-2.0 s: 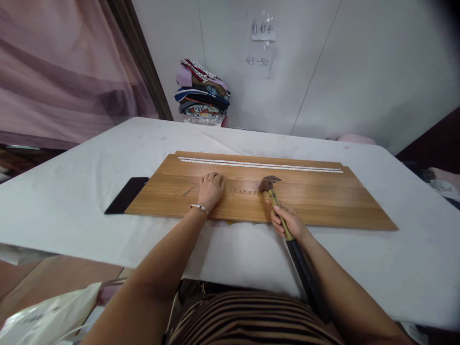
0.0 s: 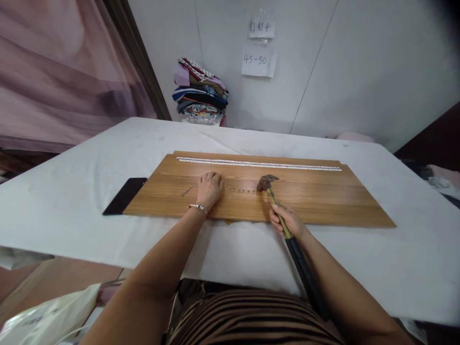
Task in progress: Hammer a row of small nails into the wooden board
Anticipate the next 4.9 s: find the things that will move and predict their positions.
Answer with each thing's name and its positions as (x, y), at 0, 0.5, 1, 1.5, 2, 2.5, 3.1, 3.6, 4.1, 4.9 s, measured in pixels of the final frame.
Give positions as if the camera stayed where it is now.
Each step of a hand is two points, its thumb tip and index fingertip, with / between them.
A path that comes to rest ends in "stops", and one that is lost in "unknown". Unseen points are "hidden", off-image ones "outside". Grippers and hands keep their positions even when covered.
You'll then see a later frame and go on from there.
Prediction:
claw hammer with yellow and black handle: (290, 238) (289, 237) (289, 237) (289, 231) (242, 205) (211, 229) (223, 228) stops
left hand: (221, 181)/(223, 181) (221, 181)/(222, 181) (221, 181)/(223, 181) (232, 177)/(235, 176) (265, 155)/(272, 175) (239, 176)/(242, 190) (256, 183)/(254, 198) stops
right hand: (270, 205)/(264, 201) (270, 204)/(264, 201) (271, 204)/(265, 201) (278, 197)/(271, 193) (250, 177)/(253, 163) (259, 201)/(252, 194) (291, 187)/(287, 187) stops

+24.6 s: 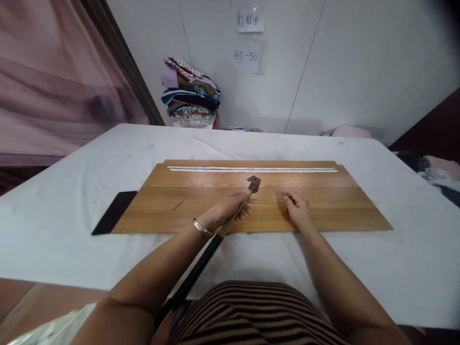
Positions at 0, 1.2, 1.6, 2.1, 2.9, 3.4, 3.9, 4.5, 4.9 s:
claw hammer with yellow and black handle: (219, 236) (299, 248) (295, 245) (293, 247) stops
left hand: (251, 189)/(251, 202) (285, 194)/(285, 204) (224, 194)/(225, 199) (221, 184)/(222, 184) stops
right hand: (285, 196)/(280, 194) (284, 208)/(284, 218) (270, 207)/(263, 209) (267, 210)/(260, 210) stops

